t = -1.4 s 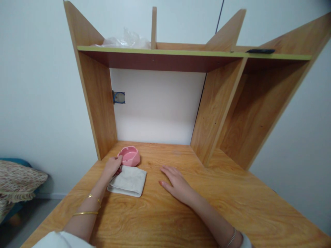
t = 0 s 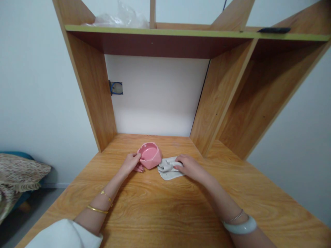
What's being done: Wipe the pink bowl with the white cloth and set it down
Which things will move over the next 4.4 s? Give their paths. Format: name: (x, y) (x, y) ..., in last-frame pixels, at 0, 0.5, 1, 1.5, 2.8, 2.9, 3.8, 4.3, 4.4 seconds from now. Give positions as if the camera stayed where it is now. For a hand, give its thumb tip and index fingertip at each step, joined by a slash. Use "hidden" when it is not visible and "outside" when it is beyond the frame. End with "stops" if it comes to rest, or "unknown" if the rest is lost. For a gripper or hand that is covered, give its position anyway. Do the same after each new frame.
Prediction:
pink bowl: (149, 156) (154, 160) (158, 162) (165, 164) (164, 162) (164, 162) (164, 160) (163, 156) (162, 158)
white cloth: (170, 168) (176, 164) (169, 165) (176, 170) stops
left hand: (143, 154)/(145, 159) (146, 159)/(148, 162) (150, 160)/(152, 162) (163, 166)/(160, 152) (169, 175)/(162, 155) unknown
right hand: (175, 167)/(174, 165) (181, 152)/(179, 157) (168, 154)/(166, 157) (174, 162)/(171, 155) (175, 159)/(180, 143) (175, 159)/(179, 142) (174, 160)/(176, 146) (170, 159)/(179, 147) (170, 159)/(180, 146)

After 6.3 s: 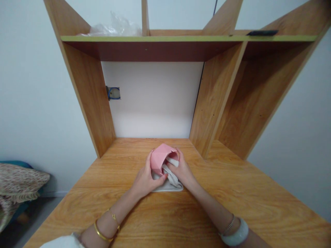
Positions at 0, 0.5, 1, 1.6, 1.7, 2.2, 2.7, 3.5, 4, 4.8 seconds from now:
pink bowl: (163, 158) (162, 169) (162, 174) (164, 163) (165, 160) (161, 169) (159, 174) stops
left hand: (165, 175)/(152, 150) (162, 179)/(155, 154) (163, 181)/(161, 159) (167, 177)/(153, 152) (168, 178)/(153, 151) (164, 177)/(156, 154) (160, 179)/(157, 156) (161, 175)/(156, 153) stops
right hand: (167, 162)/(175, 149) (171, 163)/(180, 146) (169, 168)/(172, 148) (173, 163)/(177, 148) (173, 162)/(177, 148) (167, 169)/(174, 152) stops

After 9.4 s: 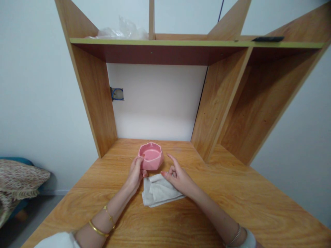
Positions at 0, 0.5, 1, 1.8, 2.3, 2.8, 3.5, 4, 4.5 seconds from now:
pink bowl: (151, 156) (156, 158) (171, 159) (194, 159) stops
white cloth: (161, 190) (161, 190) (161, 190) (164, 187) (163, 188) (164, 188) (163, 192) (194, 186) (206, 182)
left hand: (143, 156)/(145, 162) (152, 159)/(149, 155) (165, 173)/(158, 156) (154, 170)/(150, 178) (148, 171)/(144, 180) (150, 174)/(147, 178) (158, 188)/(148, 188) (162, 181)/(162, 179) (159, 173)/(153, 182)
right hand: (162, 174)/(167, 156) (172, 162)/(172, 153) (182, 163)/(180, 151) (204, 158)/(202, 153) (187, 157)/(184, 153) (175, 172)/(169, 171) (171, 179)/(178, 183) (205, 179)/(211, 181) (214, 170)/(219, 171)

